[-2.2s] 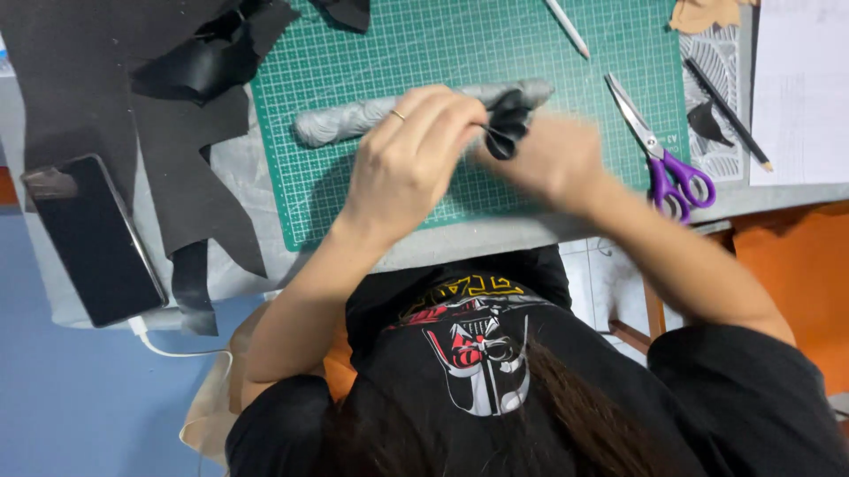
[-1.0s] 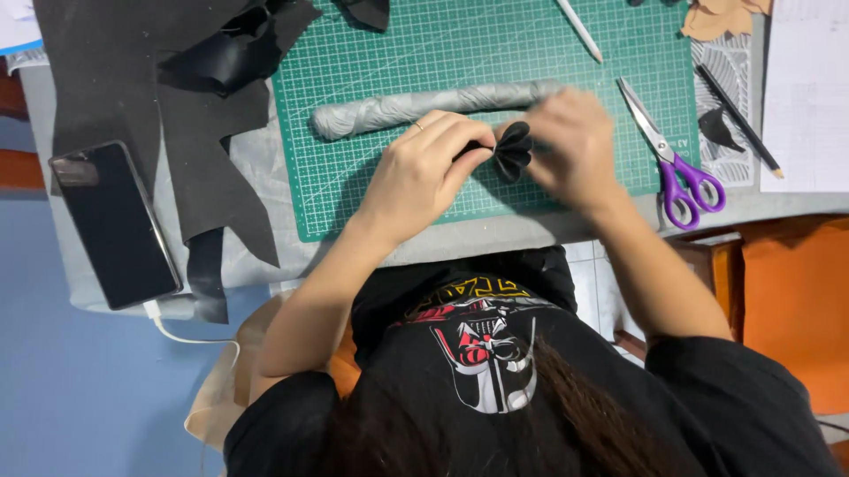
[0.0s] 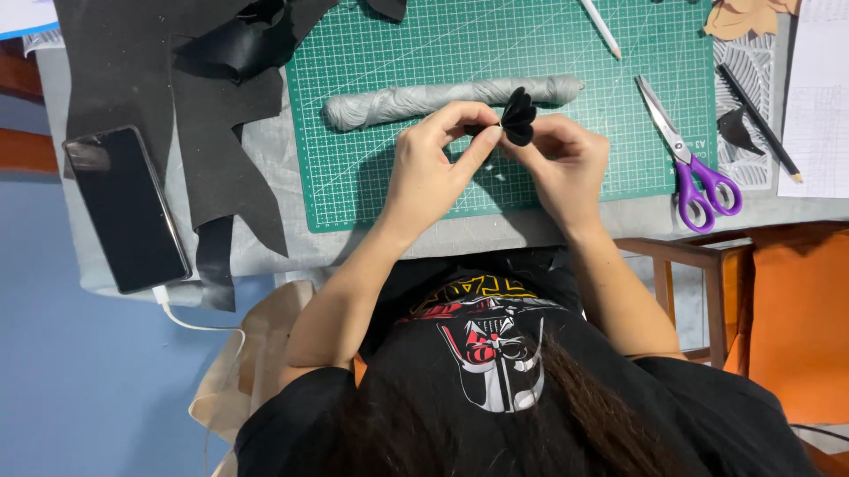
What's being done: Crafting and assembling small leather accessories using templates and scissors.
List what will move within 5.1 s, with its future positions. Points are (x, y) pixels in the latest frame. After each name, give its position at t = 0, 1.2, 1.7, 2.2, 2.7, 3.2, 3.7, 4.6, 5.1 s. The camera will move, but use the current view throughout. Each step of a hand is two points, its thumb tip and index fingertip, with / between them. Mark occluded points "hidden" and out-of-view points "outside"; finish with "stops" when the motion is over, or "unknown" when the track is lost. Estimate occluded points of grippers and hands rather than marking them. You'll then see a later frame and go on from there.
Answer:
black leather bow: (511, 119) (493, 182) (491, 178) (489, 174) (490, 169) (488, 172) (485, 169) (493, 166) (492, 163)
left hand: (499, 130)/(497, 123) (481, 184)/(488, 173) (483, 172)/(481, 176) (484, 182)/(477, 169) (488, 164)/(486, 164) (480, 164)/(472, 167) (488, 165)/(485, 166) stops
right hand: (499, 135)/(514, 132) (510, 197)/(510, 192) (505, 200)/(507, 196) (503, 195)/(506, 192) (502, 195)/(505, 193) (502, 194)/(505, 193) (506, 175)/(512, 170) (496, 171)/(517, 144) (506, 154)/(500, 152)

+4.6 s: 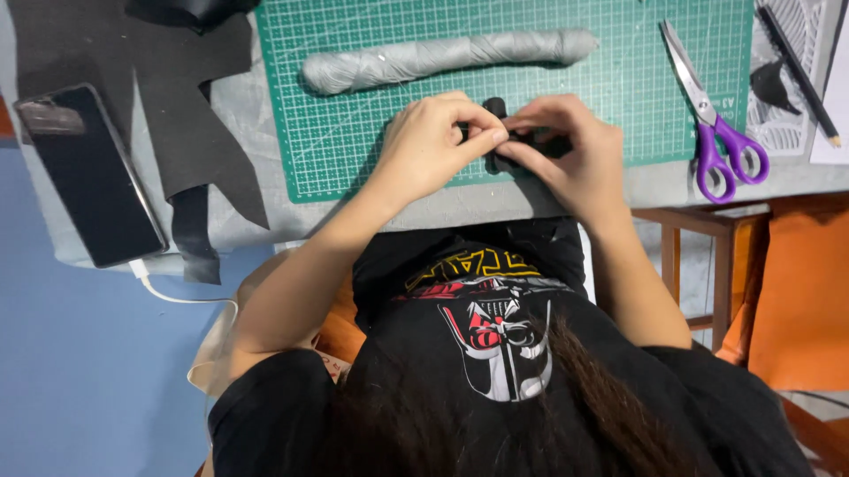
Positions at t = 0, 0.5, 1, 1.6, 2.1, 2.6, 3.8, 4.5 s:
black leather bow: (499, 135) (497, 131) (501, 126) (493, 133) (489, 124) (489, 122) (488, 133) (487, 120)
left hand: (491, 138)/(494, 138) (491, 132)/(489, 135) (492, 131)/(489, 136) (494, 135)/(490, 134) (464, 120)/(460, 127) (479, 119)/(472, 122) (488, 130)/(484, 131) (482, 121)/(480, 122)
right hand: (502, 141)/(525, 110) (513, 121)/(506, 120) (515, 133)/(517, 127) (494, 140)/(514, 136) (517, 142)/(530, 139) (508, 149)/(513, 143) (495, 137)/(522, 111) (505, 127)/(502, 119)

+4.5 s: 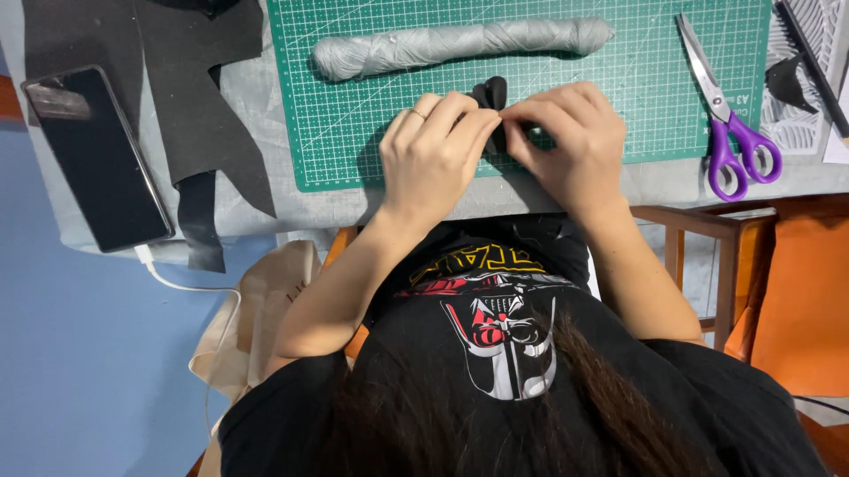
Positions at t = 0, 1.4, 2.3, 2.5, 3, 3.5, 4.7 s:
black leather bow: (494, 114) (491, 115) (497, 124) (495, 124) (496, 127) (494, 127) (492, 134)
purple-handled scissors: (722, 113) (722, 113) (722, 113) (722, 113) (722, 120) (598, 166) (718, 111)
left hand: (488, 114)/(486, 115) (467, 110)/(463, 116) (491, 119)/(493, 115) (484, 117)/(483, 111) (485, 114)/(481, 111) (488, 112)/(485, 110) (489, 114)/(492, 110)
right hand: (512, 121)/(509, 112) (516, 142)/(529, 135) (539, 125)/(550, 106) (713, 134)/(732, 105) (724, 165)/(755, 125) (600, 199)/(642, 150) (757, 122)/(779, 88)

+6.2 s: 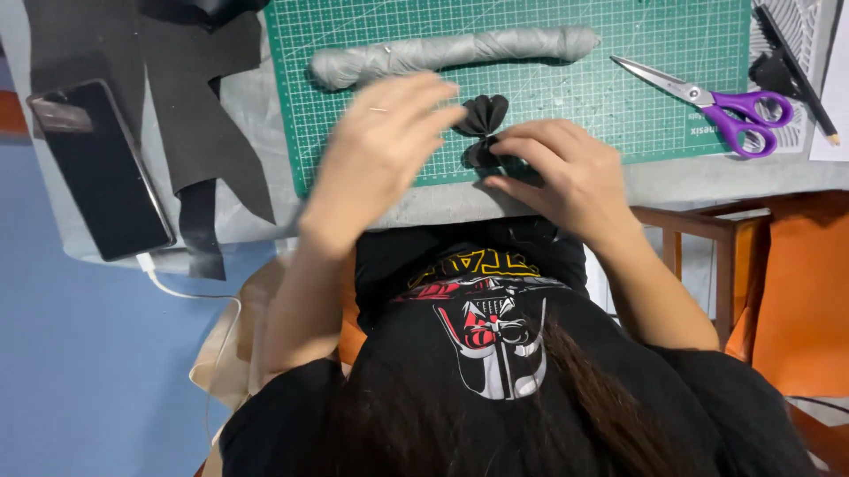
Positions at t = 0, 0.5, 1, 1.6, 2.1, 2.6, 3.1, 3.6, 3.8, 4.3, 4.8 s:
black leather bow: (487, 134) (500, 111) (509, 118) (516, 133) (509, 147) (516, 139) (517, 138) (522, 119) (522, 118) (525, 121) (527, 110)
left hand: (439, 131)/(455, 104) (488, 131)/(487, 87) (499, 129)/(500, 111) (520, 132)/(509, 128) (511, 144)/(501, 138) (519, 130)/(511, 128) (511, 140)/(510, 130) (517, 136)/(522, 113) (519, 135)/(522, 113) (517, 131)/(525, 116) (511, 123)/(509, 67)
right hand: (494, 171)/(502, 147) (531, 113)/(533, 98) (520, 134)/(529, 97) (525, 151)/(541, 116) (524, 162)/(537, 130) (531, 153)/(544, 123) (533, 153)/(548, 131) (535, 141)/(559, 115) (537, 145)/(574, 71) (563, 100)/(564, 105) (550, 108)/(561, 96)

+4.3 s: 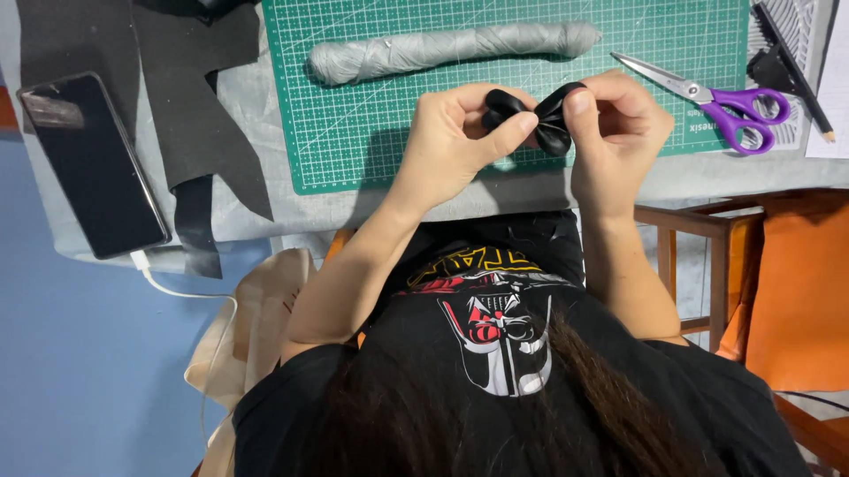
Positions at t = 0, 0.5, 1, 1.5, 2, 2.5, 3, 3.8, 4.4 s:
black leather bow: (535, 117) (537, 106) (533, 114) (533, 116) (532, 120) (539, 113) (529, 111) (537, 100) (536, 95)
left hand: (527, 127)/(535, 112) (522, 119)/(522, 61) (530, 102)/(528, 100) (528, 113)/(528, 110) (521, 110)/(517, 112) (543, 141)/(538, 83) (534, 120)/(531, 107) (510, 102)/(509, 97) (511, 106)/(510, 85)
right hand: (572, 96)/(573, 100) (559, 104)/(570, 92) (554, 111)/(565, 100) (556, 109)/(565, 99) (550, 117)/(557, 105) (561, 101)/(571, 96) (564, 80)/(563, 91) (530, 114)/(546, 82) (545, 114)/(550, 79)

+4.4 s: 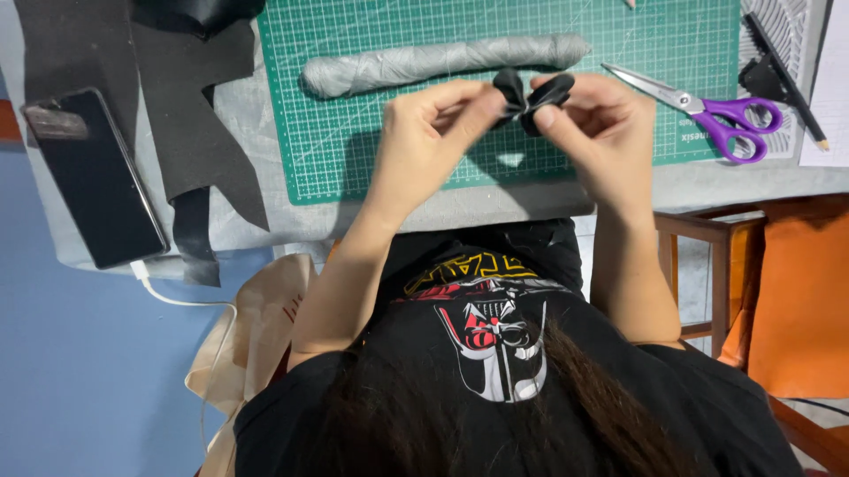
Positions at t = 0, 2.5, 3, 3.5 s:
black leather bow: (531, 102) hidden outside outside
left hand: (504, 113)/(503, 93) (269, 134)/(267, 109) (428, 249)/(430, 247) (356, 208)/(353, 194)

